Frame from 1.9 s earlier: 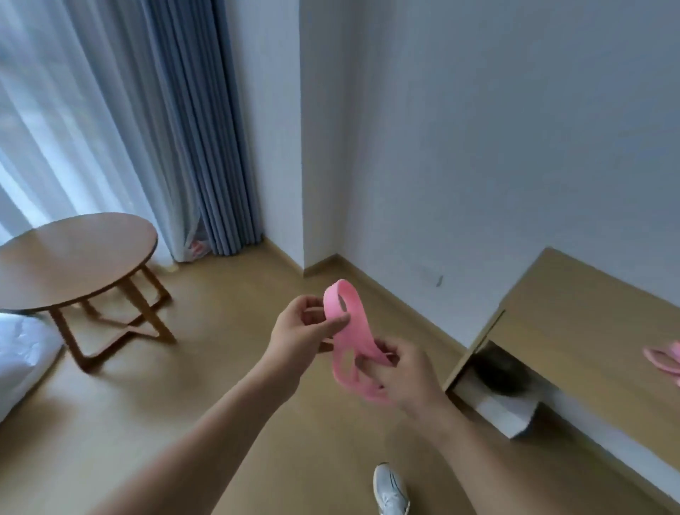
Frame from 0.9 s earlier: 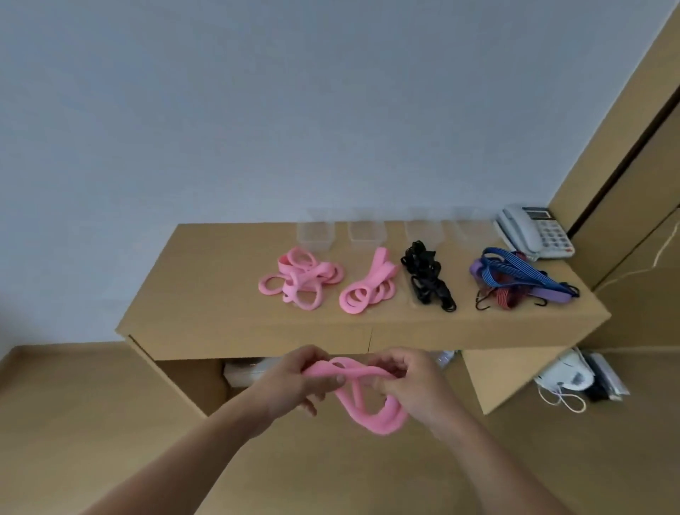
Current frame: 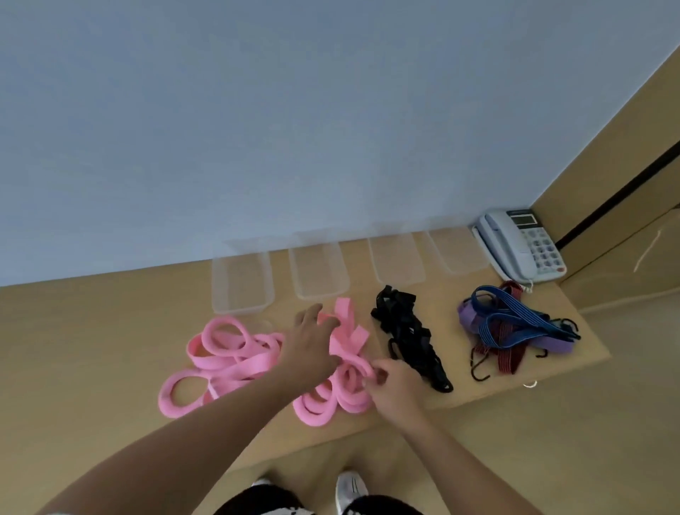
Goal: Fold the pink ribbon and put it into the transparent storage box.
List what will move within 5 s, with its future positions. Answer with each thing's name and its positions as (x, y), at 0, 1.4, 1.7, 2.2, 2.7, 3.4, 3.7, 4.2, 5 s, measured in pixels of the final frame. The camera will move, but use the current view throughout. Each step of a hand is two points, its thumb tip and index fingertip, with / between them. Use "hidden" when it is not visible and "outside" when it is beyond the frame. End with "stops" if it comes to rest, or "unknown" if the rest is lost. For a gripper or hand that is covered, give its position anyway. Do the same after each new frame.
pink ribbon band with loop handles: (239, 372) (227, 387) (227, 389) (235, 352) (204, 240) (216, 289) (211, 253) (213, 304) (218, 307)
left hand: (336, 358)/(337, 322) (162, 404)/(177, 388) (162, 405)/(191, 373) (179, 319)/(201, 295) (157, 195)/(176, 204) (113, 170)/(185, 194) (171, 223)/(180, 195) (178, 224)/(199, 218) (201, 264)/(217, 241)
right hand: (364, 380)/(362, 379) (222, 418)/(230, 382) (228, 390)/(213, 375) (184, 272)/(175, 276) (197, 172)/(195, 182) (226, 197)/(182, 175) (228, 227)/(173, 203) (197, 234)/(192, 223) (224, 229)/(212, 224)

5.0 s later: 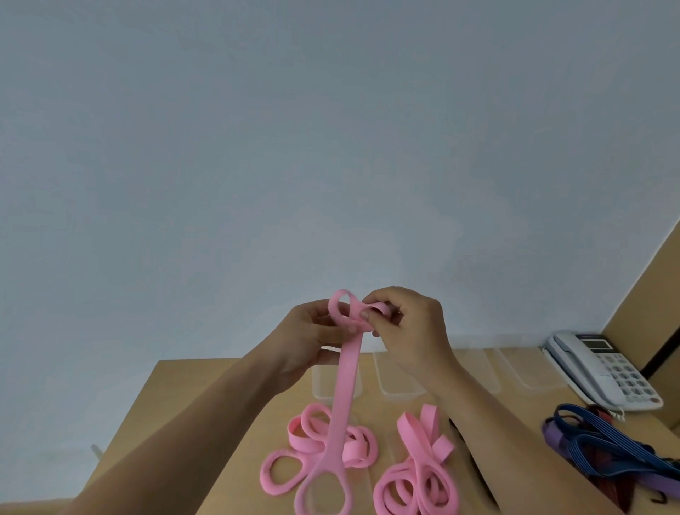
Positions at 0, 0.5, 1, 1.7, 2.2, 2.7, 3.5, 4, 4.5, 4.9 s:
pink ribbon band with loop handles: (346, 372) (356, 347) (357, 377) (355, 377) (358, 350) (359, 383) (360, 368) (358, 362) (366, 350) (357, 365)
left hand: (357, 330)/(365, 318) (360, 316)/(365, 325) (355, 324)/(356, 311) (356, 330)/(354, 308) (356, 321)/(360, 335) (352, 332)/(351, 320) (362, 319)/(373, 331) (361, 336)/(368, 324) (371, 318)/(379, 330) (363, 335)/(365, 327)
right hand: (369, 312)/(366, 307) (366, 325)/(362, 314) (371, 334)/(359, 322) (368, 322)/(365, 309) (373, 328)/(364, 319) (369, 344)/(361, 338) (372, 323)/(375, 312) (363, 325)/(372, 307) (373, 334)/(369, 324) (380, 342)/(361, 323)

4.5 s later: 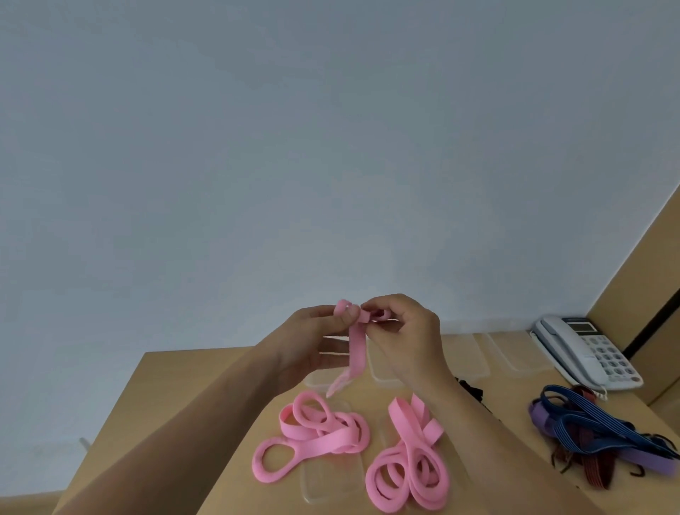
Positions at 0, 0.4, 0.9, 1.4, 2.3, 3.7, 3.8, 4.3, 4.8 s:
pink ribbon band with loop handles: (357, 338) (348, 353) (349, 348) (357, 353) (350, 349) (283, 367) (284, 372) (293, 368) (323, 350)
left hand: (362, 306)/(371, 318) (354, 323)/(356, 315) (360, 336)/(361, 327) (347, 329)/(365, 332) (340, 357)/(350, 341) (280, 379)/(291, 358) (279, 368)/(289, 357) (287, 382)/(292, 360) (310, 369)/(320, 346)
right hand: (365, 321)/(360, 312) (371, 330)/(352, 311) (359, 317)/(360, 301) (355, 336)/(359, 318) (353, 351)/(355, 334) (276, 375)/(289, 347) (281, 380)/(287, 355) (301, 366)/(302, 342) (320, 359)/(317, 337)

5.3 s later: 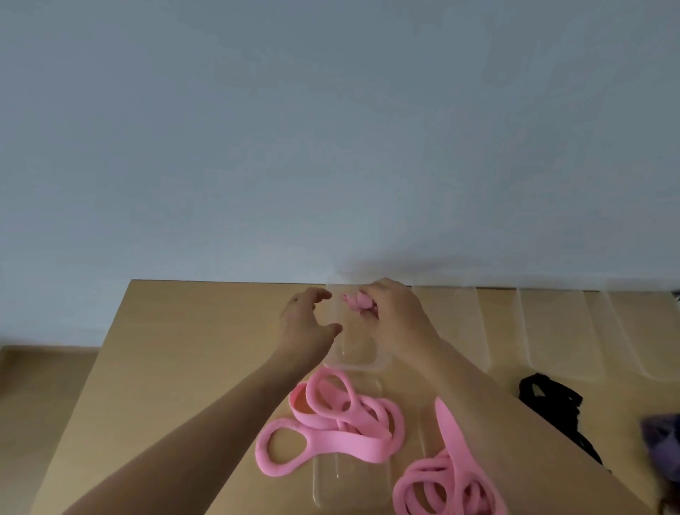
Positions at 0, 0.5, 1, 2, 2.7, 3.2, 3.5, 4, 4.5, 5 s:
pink ribbon band with loop handles: (360, 302) (344, 295) (353, 298) (354, 306) stops
pink ribbon band with loop handles: (348, 443) (348, 443) (348, 443) (329, 444) (270, 443) outside outside outside hidden outside
left hand: (338, 327)/(328, 294) (328, 342)/(330, 308) (328, 329)/(322, 301) (297, 396)/(298, 389) (237, 467)/(230, 500) outside/(175, 407) outside/(125, 487) unknown
right hand: (360, 304)/(365, 312) (358, 298)/(357, 292) (369, 301)/(370, 296) (341, 442)/(339, 433) (279, 455)/(264, 456) outside outside unknown

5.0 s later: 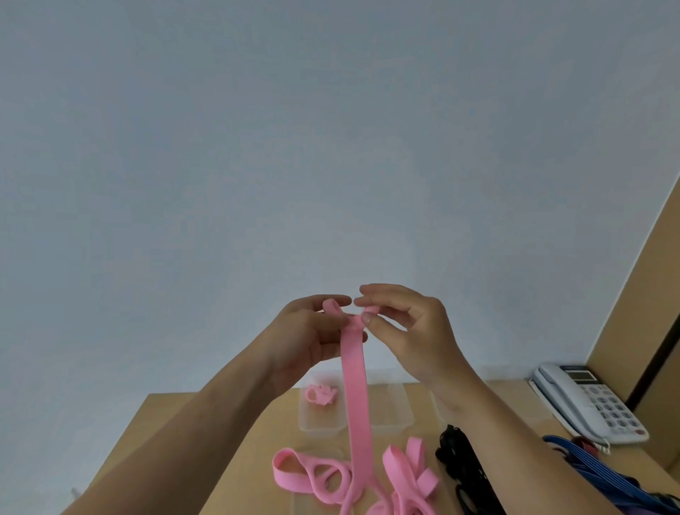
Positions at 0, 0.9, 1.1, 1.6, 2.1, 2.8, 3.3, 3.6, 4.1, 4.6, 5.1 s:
pink ribbon band with loop handles: (355, 382) (360, 378) (357, 363) (369, 381) (360, 384) (357, 381) (367, 374) (362, 378) (365, 371) (358, 371) (356, 372)
left hand: (345, 321)/(351, 305) (356, 325)/(360, 325) (356, 325)/(362, 321) (364, 326)/(377, 336) (361, 343)/(375, 338) (358, 349)/(361, 337) (364, 343)/(362, 328) (360, 351)/(357, 320) (367, 341)/(374, 349) (356, 346)/(366, 346) (351, 321)/(366, 336)
right hand: (364, 316)/(357, 300) (365, 331)/(368, 309) (364, 330)/(361, 322) (373, 329)/(367, 328) (370, 340)/(357, 339) (367, 334)/(366, 329) (370, 343)/(364, 339) (371, 340)/(367, 335) (379, 341)/(371, 342) (373, 336)/(369, 337) (373, 343)/(361, 327)

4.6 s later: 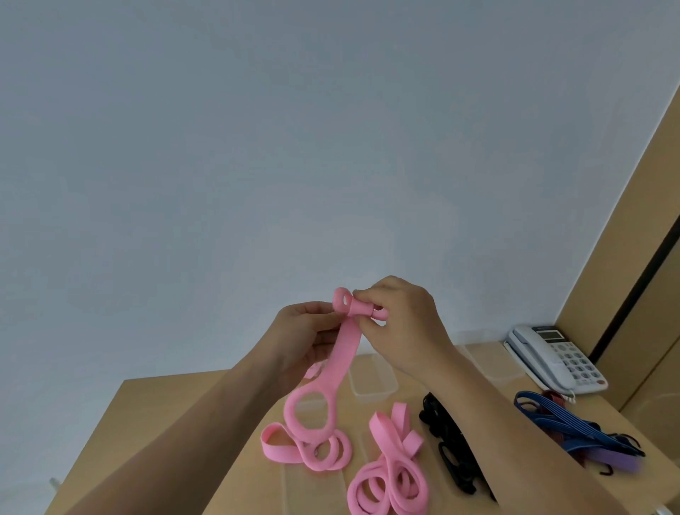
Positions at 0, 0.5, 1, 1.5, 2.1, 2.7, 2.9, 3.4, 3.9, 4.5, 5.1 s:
pink ribbon band with loop handles: (345, 345) (344, 346) (349, 342) (352, 346) (342, 350) (341, 352) (340, 351) (346, 349) (341, 357) (330, 359) (314, 364)
left hand: (343, 320)/(352, 319) (337, 294)/(352, 309) (344, 323)/(356, 312) (345, 334)/(348, 314) (338, 323)/(353, 320) (331, 349)/(333, 321) (327, 354)/(335, 315) (339, 351)/(346, 330) (336, 328)/(346, 347) (325, 357)/(331, 338) (304, 381)/(313, 352)
right hand: (360, 309)/(356, 310) (360, 316)/(347, 300) (357, 320)/(348, 310) (358, 321)/(355, 308) (348, 327)/(344, 308) (345, 334)/(343, 318) (343, 343)/(350, 311) (350, 348)/(360, 325) (338, 360)/(342, 334) (333, 346)/(332, 332) (316, 365)/(316, 342)

